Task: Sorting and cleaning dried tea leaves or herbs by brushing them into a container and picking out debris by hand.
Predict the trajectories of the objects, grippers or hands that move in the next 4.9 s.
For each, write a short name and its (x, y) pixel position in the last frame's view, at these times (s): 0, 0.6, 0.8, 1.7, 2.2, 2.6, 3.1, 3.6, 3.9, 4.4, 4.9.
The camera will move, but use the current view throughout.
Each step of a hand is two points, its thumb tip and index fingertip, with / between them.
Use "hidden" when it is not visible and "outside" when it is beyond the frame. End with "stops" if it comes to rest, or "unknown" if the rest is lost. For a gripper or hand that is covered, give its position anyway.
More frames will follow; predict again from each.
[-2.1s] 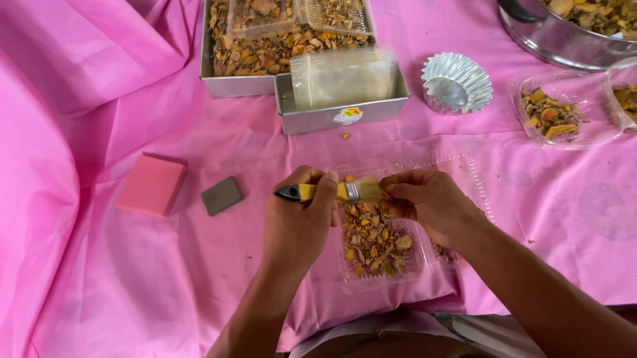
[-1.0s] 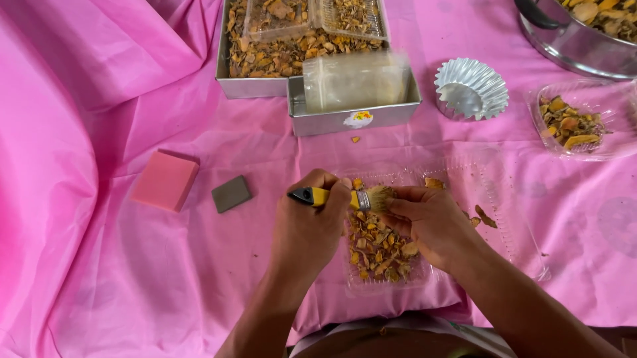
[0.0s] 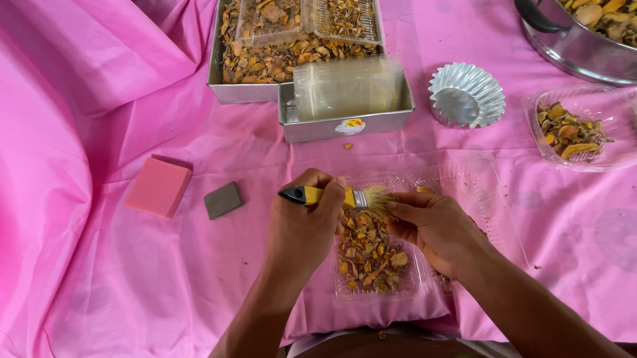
yellow-handled paintbrush: (334, 197) (333, 203) (330, 203) (321, 192) (317, 196) (336, 207) (317, 199) (308, 202) (308, 203) (313, 210) (337, 210)
pinch of dried herb slices: (388, 205) (395, 206) (398, 207) (387, 202) (399, 200) (405, 186) hidden hidden hidden hidden hidden
pinch of dried herb slices: hidden hidden hidden hidden hidden hidden hidden hidden hidden (403, 232) (397, 208)
left hand: (340, 184)/(346, 201) (339, 188)/(343, 209) (330, 187)/(334, 207) (316, 178)/(324, 195) (308, 184)/(314, 196) (315, 189)/(328, 200) (306, 184)/(315, 198) (299, 187)/(306, 200) (298, 190)/(307, 201) (308, 197)/(317, 208) (343, 201)/(348, 212)
right hand: (391, 205)/(387, 199) (391, 202)/(391, 198) (390, 203)/(386, 199) (399, 201)/(393, 193) (411, 201)/(400, 194) (421, 189)/(409, 184) (452, 199)/(460, 205) (393, 258)/(380, 231) (398, 267)/(399, 255) (398, 244)/(397, 236) (396, 212)/(391, 206)

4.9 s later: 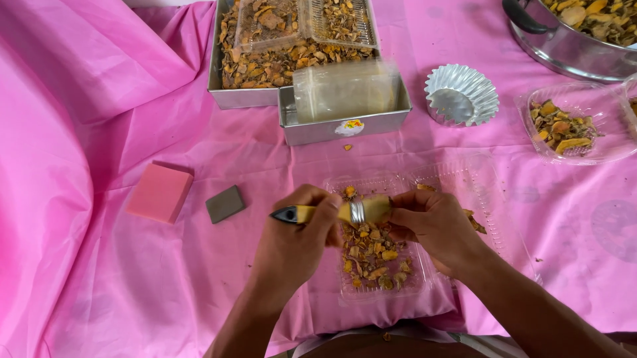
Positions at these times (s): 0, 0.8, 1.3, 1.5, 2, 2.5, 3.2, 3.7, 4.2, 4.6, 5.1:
yellow-handled paintbrush: (331, 213) (311, 206) (332, 224) (318, 219) (309, 210) (307, 211) (323, 235) (333, 235) (317, 226) (313, 224) (306, 219)
pinch of dried herb slices: (391, 211) (396, 201) (415, 195) hidden hidden hidden hidden hidden hidden hidden hidden
pinch of dried herb slices: hidden hidden hidden hidden hidden (389, 247) (392, 226) (393, 233) (435, 220) hidden hidden
left hand: (337, 204)/(343, 215) (299, 190)/(306, 206) (318, 205)/(325, 218) (304, 202)/(311, 213) (299, 194)/(304, 207) (303, 197)/(309, 209) (322, 218)/(326, 236) (330, 222)/(337, 235) (304, 207)/(309, 223) (303, 208)/(307, 222) (298, 203)/(304, 217)
right hand: (391, 215)/(385, 209) (405, 200)/(398, 197) (423, 192)/(417, 194) (461, 214)/(461, 196) (382, 274)/(375, 249) (381, 258)/(384, 256) (399, 224)/(388, 224) (396, 232)/(384, 227) (442, 241)/(430, 219) (453, 200)/(454, 193) (369, 254)/(372, 226)

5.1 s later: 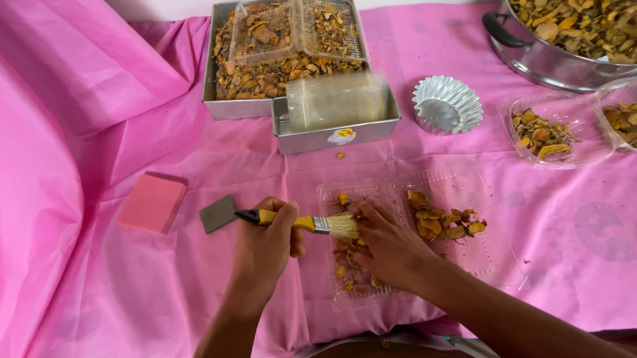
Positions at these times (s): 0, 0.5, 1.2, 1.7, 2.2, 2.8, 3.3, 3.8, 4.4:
yellow-handled paintbrush: (298, 222) (297, 222) (307, 222) (308, 221) (314, 216) (326, 224) (305, 209) (320, 224) (294, 208)
pinch of dried herb slices: hidden (360, 224) (371, 217) (368, 217) (375, 213) (376, 216) (380, 213) (413, 202) hidden
left hand: (290, 207)/(296, 220) (293, 207)/(300, 219) (307, 209)/(312, 222) (310, 208)/(315, 219) (312, 204)/(320, 215) (330, 214)/(335, 223) (287, 198)/(302, 208) (305, 203)/(315, 221) (282, 191)/(301, 204)
right hand: (360, 256)/(363, 228) (368, 238)/(353, 232) (374, 229)/(370, 198) (374, 222)/(365, 216) (383, 217)/(378, 213) (384, 214)/(378, 213) (394, 216)/(381, 211) (434, 204)/(414, 201) (373, 232)/(360, 207)

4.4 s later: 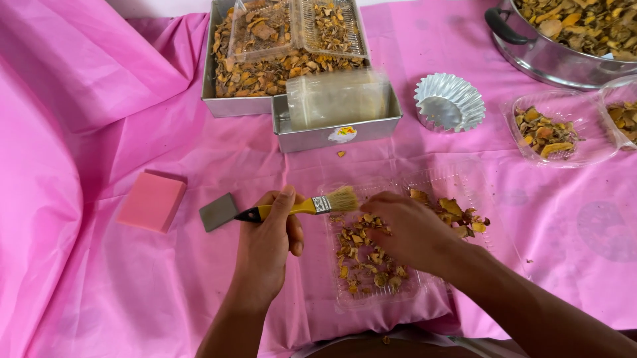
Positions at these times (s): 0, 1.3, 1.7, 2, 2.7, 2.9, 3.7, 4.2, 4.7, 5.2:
yellow-handled paintbrush: (297, 207) (316, 213) (317, 217) (317, 220) (318, 218) (313, 218) (338, 226) (348, 225) (353, 227) (318, 200)
clear plastic clamshell container: (415, 234) (415, 234) (415, 234) (415, 234) (415, 234) (415, 234) (423, 238) (436, 245) (436, 245) (403, 212)
pinch of dried herb slices: hidden (372, 205) (371, 203) (376, 205) (416, 186) (466, 191) (465, 193) hidden hidden hidden
left hand: (284, 189)/(304, 203) (315, 206)/(328, 211) (315, 206)/(326, 223) (308, 203)/(322, 217) (311, 202)/(325, 213) (305, 202)/(317, 215) (346, 238)/(349, 225) (354, 239)/(359, 228) (358, 243)/(363, 222) (323, 211)/(324, 194)
right hand: (375, 233)/(363, 208) (375, 219)/(369, 206) (378, 211)/(370, 203) (383, 207)/(374, 200) (422, 199)/(417, 188) (474, 202)/(468, 191) (377, 261)/(363, 220) (388, 254)/(366, 225) (426, 313)/(443, 332) (395, 297)/(380, 270)

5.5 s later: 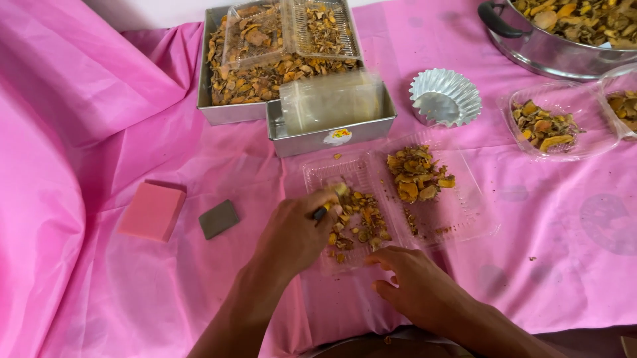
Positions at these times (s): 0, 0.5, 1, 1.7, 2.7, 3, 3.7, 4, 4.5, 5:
yellow-handled paintbrush: (329, 202) (345, 204) (321, 217) (313, 211) (301, 201) (299, 204) (315, 205) (289, 202) (291, 206) (330, 223)
pinch of dried herb slices: hidden hidden hidden (338, 210) (357, 201) (363, 193) (371, 185) (448, 177) hidden hidden
left hand: (333, 212)/(342, 194) (352, 217)/(356, 201) (331, 214)/(331, 224) (323, 209)/(324, 219) (306, 198)/(317, 203) (291, 194)/(308, 202) (303, 195)/(321, 201) (277, 192)/(293, 198) (283, 197)/(298, 203) (338, 227)/(331, 237)
right hand: (381, 289)/(369, 263) (378, 286)/(369, 262) (376, 284)/(369, 262) (366, 240)/(336, 224) (363, 212)/(357, 196) (366, 200)/(356, 195) (379, 189)/(363, 186) (448, 181)/(443, 179) (408, 183)/(409, 171) (372, 235)/(363, 234)

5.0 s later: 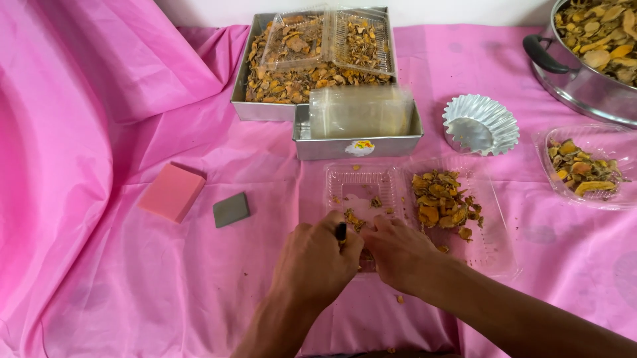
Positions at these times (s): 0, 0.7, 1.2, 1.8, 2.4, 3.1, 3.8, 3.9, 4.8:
yellow-handled paintbrush: (341, 233) (340, 234) (305, 224) (323, 222) (309, 220) (345, 241) (345, 204) (354, 215) (337, 246)
pinch of dried herb slices: hidden hidden (371, 241) (383, 213) (455, 199) hidden hidden hidden hidden
left hand: (348, 239)/(341, 247) (349, 230)/(351, 248) (302, 216)/(315, 224) (311, 210)/(322, 219) (302, 210)/(315, 218) (348, 234)/(350, 241) (350, 209)/(358, 201) (359, 229)/(371, 218) (342, 243)/(349, 251)
right hand: (383, 254)/(374, 251) (377, 265)/(359, 258) (375, 241)/(367, 248) (385, 209)/(375, 208) (455, 215)/(456, 183) (386, 254)/(375, 253) (388, 254)/(379, 241) (387, 249)/(376, 238) (371, 249)/(364, 247)

